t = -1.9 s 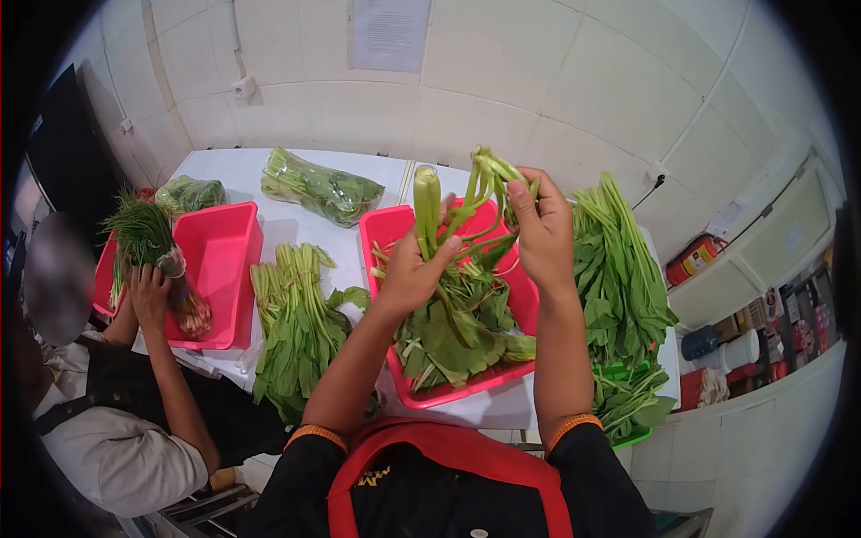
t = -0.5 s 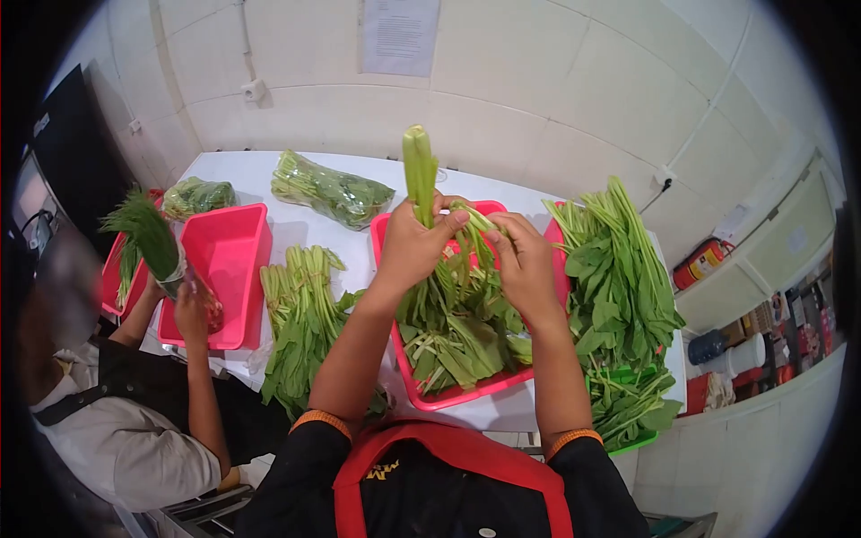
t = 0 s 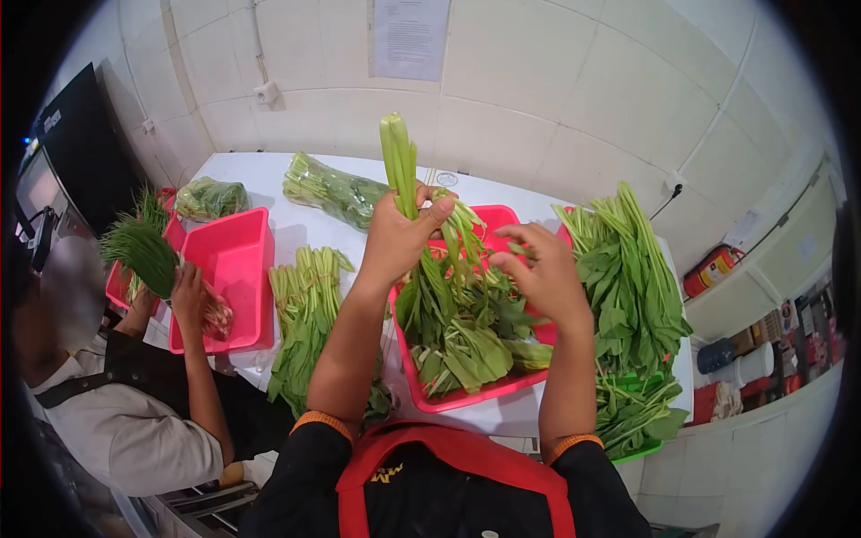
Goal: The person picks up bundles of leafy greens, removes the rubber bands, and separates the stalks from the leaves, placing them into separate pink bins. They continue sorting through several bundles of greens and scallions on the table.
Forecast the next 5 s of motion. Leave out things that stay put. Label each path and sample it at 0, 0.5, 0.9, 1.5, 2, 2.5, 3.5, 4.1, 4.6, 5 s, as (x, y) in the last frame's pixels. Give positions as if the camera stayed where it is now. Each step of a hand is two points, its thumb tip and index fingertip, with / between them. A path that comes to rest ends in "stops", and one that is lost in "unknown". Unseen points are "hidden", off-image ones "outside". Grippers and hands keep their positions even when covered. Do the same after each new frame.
thick-stemmed leafy green stalk: (409, 229) (426, 239) (436, 242) (435, 260) (407, 252) (414, 253) (421, 255) (423, 259) (394, 235) (420, 233)
leafy green stalk with bent stems: (461, 249) (485, 261) (473, 263) (464, 278) (446, 269) (454, 270) (479, 266) (577, 295) (657, 411) (629, 404)
left hand: (450, 199)/(421, 208) (470, 222)/(436, 218) (484, 226)/(448, 230) (472, 253)/(451, 249) (444, 228)/(417, 232) (452, 232)/(423, 238) (457, 236)/(428, 232) (429, 221)/(427, 224) (376, 171)/(395, 180) (415, 175)/(433, 184)
right hand: (492, 255)/(506, 238) (489, 248)/(486, 240) (481, 254)/(495, 233) (497, 281)/(486, 265) (493, 282)/(495, 279) (470, 266)/(471, 249) (465, 274)/(471, 266) (688, 235)/(669, 233) (733, 357)/(726, 355) (649, 388)/(670, 389)

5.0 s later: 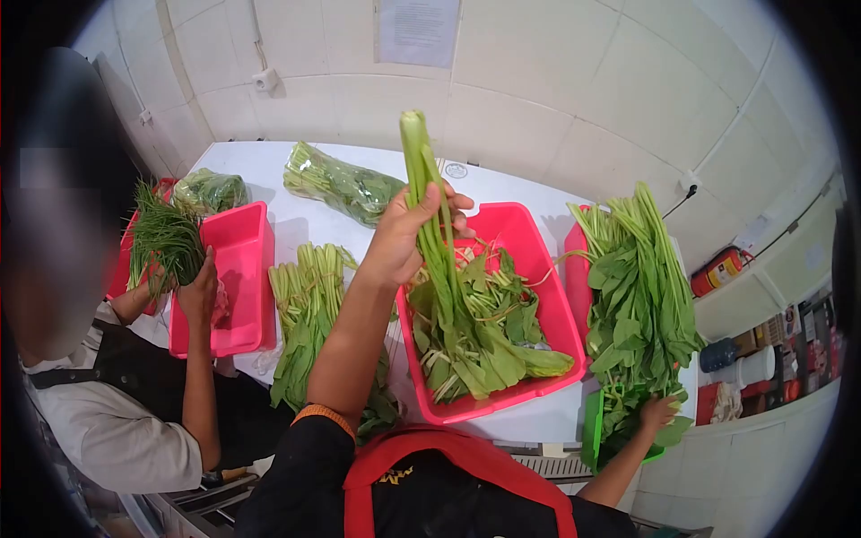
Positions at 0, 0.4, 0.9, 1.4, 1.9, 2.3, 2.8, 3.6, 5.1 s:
thick-stemmed leafy green stalk: (435, 249) (483, 266) (449, 252) (434, 263) (467, 272) (507, 299) (484, 284) (464, 342) (459, 232)
leafy green stalk with bent stems: (635, 410) (658, 432) (658, 432) hidden hidden hidden hidden hidden hidden
single green leaf with thin stem: hidden (506, 248) (547, 269) (677, 353) (645, 423) (645, 423) hidden hidden hidden
left hand: (430, 182)/(450, 192) (510, 213)/(512, 203) (458, 195)/(473, 201) (427, 199)/(437, 195) (477, 216)/(486, 207) (533, 300)/(542, 284) (507, 289)/(511, 275) (499, 339)/(484, 337) (396, 184)/(424, 196)
right hand: (656, 395)/(677, 397) (590, 288)/(601, 268) (554, 249)/(544, 233) (730, 332)/(734, 315) (679, 383)/(685, 375) (552, 279)/(558, 257) (568, 263)/(566, 247) (678, 269)/(673, 243) (525, 344)/(539, 318)

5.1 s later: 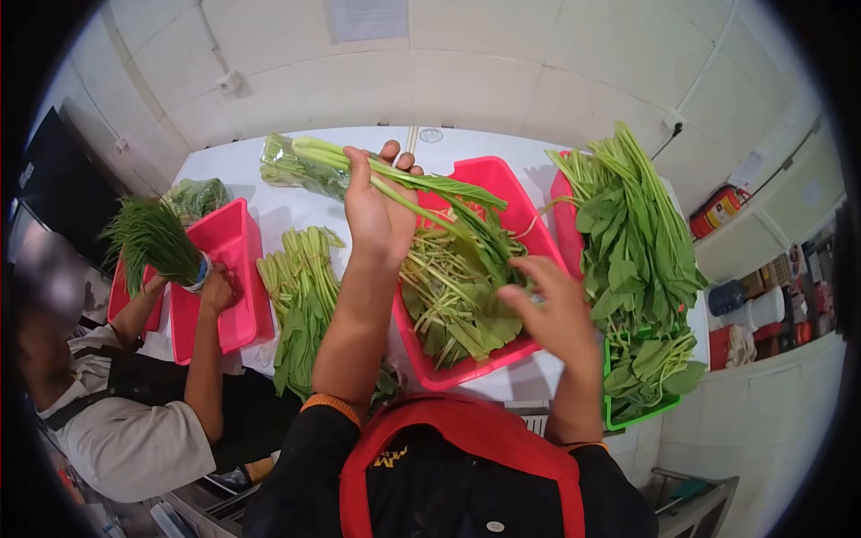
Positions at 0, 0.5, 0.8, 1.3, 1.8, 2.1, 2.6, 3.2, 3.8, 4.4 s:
thick-stemmed leafy green stalk: (417, 184) (358, 173) (394, 211) (406, 210) (494, 242) (507, 261) (466, 284) (427, 267) (580, 215) (635, 213)
broad green leaf with long stem: (464, 235) (551, 204) (695, 331) (645, 368) stops
left hand: (346, 148)/(375, 155) (318, 145)/(336, 139) (360, 152)/(383, 142) (384, 152)/(396, 138) (496, 264)/(497, 227) (511, 268)/(514, 249) (494, 265)/(493, 240) (455, 244)/(460, 228) (414, 256)/(412, 213) (328, 349)/(308, 328)
right hand: (505, 292)/(518, 264) (557, 232)/(556, 218) (733, 321)/(745, 308) (672, 299)/(685, 287) (514, 237)/(510, 230) (560, 244)/(576, 209) (575, 213)/(574, 187) (673, 258)/(670, 230) (582, 250)/(570, 226) (650, 206)/(663, 190)

